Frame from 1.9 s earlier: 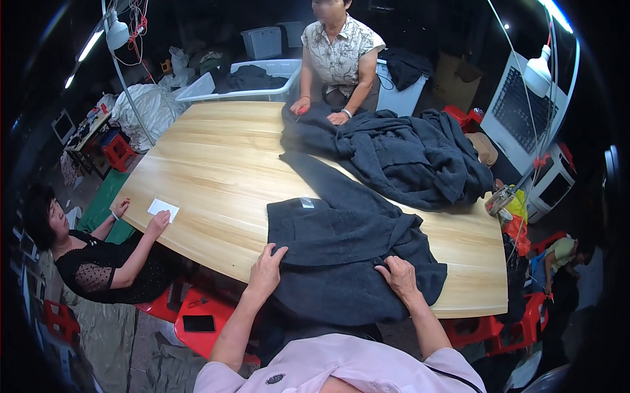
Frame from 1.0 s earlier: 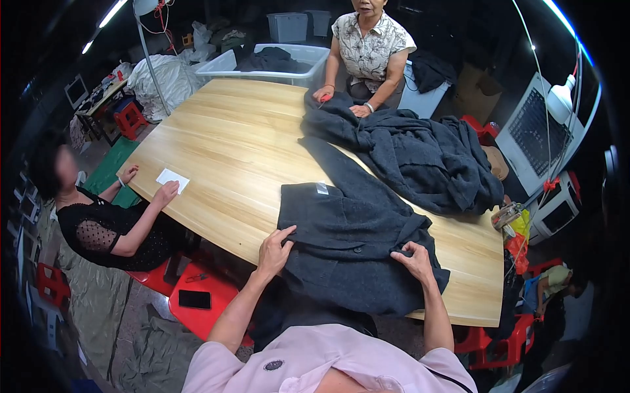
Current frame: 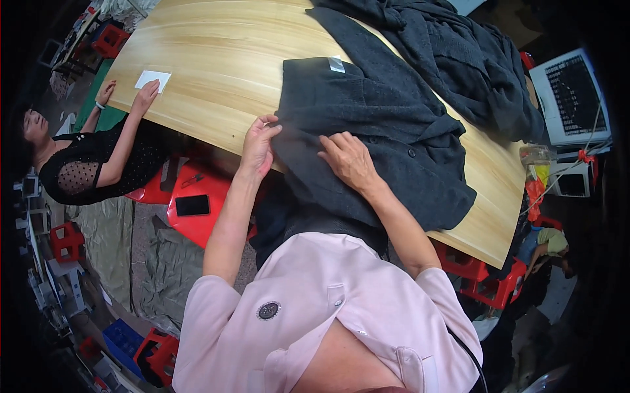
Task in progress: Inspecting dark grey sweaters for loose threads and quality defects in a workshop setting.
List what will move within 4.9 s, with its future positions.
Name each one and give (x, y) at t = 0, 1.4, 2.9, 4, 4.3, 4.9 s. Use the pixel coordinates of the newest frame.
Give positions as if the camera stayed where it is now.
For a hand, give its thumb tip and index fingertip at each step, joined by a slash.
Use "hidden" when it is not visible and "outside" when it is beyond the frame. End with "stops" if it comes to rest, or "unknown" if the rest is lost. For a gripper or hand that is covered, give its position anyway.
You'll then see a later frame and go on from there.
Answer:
left hand: (281, 125)/(277, 116) (329, 131)/(330, 129) (329, 133)/(327, 131) (318, 135)/(319, 130) (314, 140)/(321, 135) (326, 137)/(326, 137)
right hand: (322, 152)/(324, 141) (339, 148)/(336, 140) (337, 150)/(335, 143) (325, 138)/(330, 134) (353, 139)/(351, 131) (379, 149)/(379, 149)

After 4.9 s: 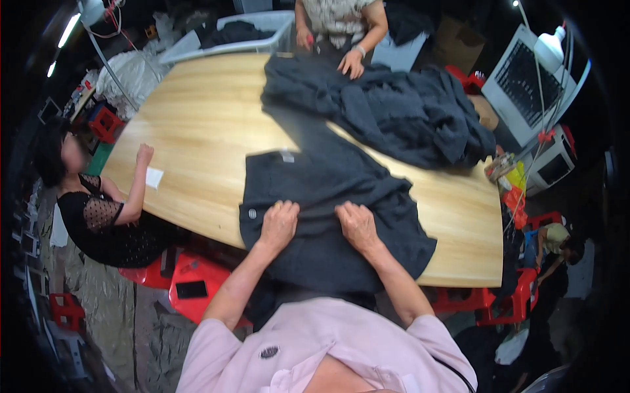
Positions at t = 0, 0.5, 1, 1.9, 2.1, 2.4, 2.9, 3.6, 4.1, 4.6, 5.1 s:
left hand: (294, 215)/(294, 214) (312, 218)/(315, 213) (320, 216)/(316, 213) (319, 217)/(319, 214) (321, 216)/(320, 215) (322, 227)/(321, 220) (314, 224)/(313, 219) (314, 218)/(317, 213) (312, 223)/(315, 221) (305, 214)/(306, 211) (287, 217)/(290, 215)
right hand: (340, 215)/(340, 215) (323, 232)/(322, 227) (327, 229)/(325, 224) (327, 226)/(326, 222) (328, 223)/(327, 220) (328, 226)/(326, 223) (325, 224)/(327, 225) (321, 221)/(319, 216) (323, 228)/(322, 226) (387, 195)/(398, 176) (424, 190)/(422, 188)

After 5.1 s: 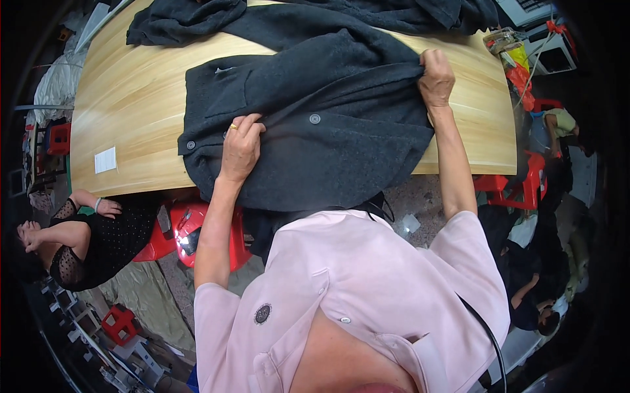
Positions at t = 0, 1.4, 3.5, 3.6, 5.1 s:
dark grey buttoned cardigan: (300, 118) (310, 123) (304, 122) (302, 121) (324, 122)
left hand: (258, 132)/(261, 129) (303, 120)/(306, 105) (312, 127)/(316, 122) (309, 125)/(313, 121) (366, 127)/(368, 121)
right hand: (427, 63)/(425, 61) (327, 142)/(329, 135) (329, 132)/(333, 130) (326, 132)/(330, 132) (369, 150)/(373, 139)

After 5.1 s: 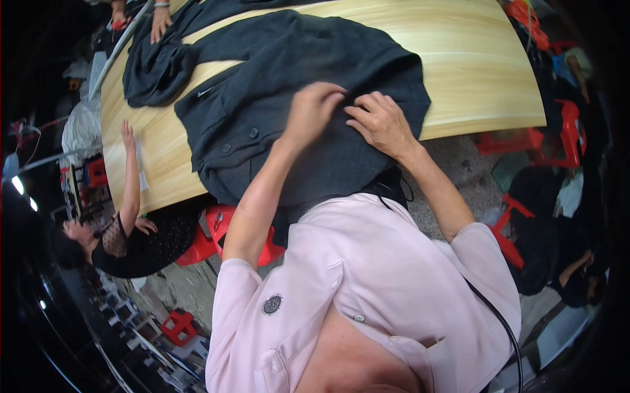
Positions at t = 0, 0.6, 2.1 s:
dark grey buttoned cardigan: (300, 106) (288, 124) (192, 120)
left hand: (342, 100)/(345, 94) (302, 170)/(278, 138) (229, 146)/(199, 140)
right hand: (353, 122)/(353, 110) (352, 128)/(353, 91) (200, 104)/(179, 98)

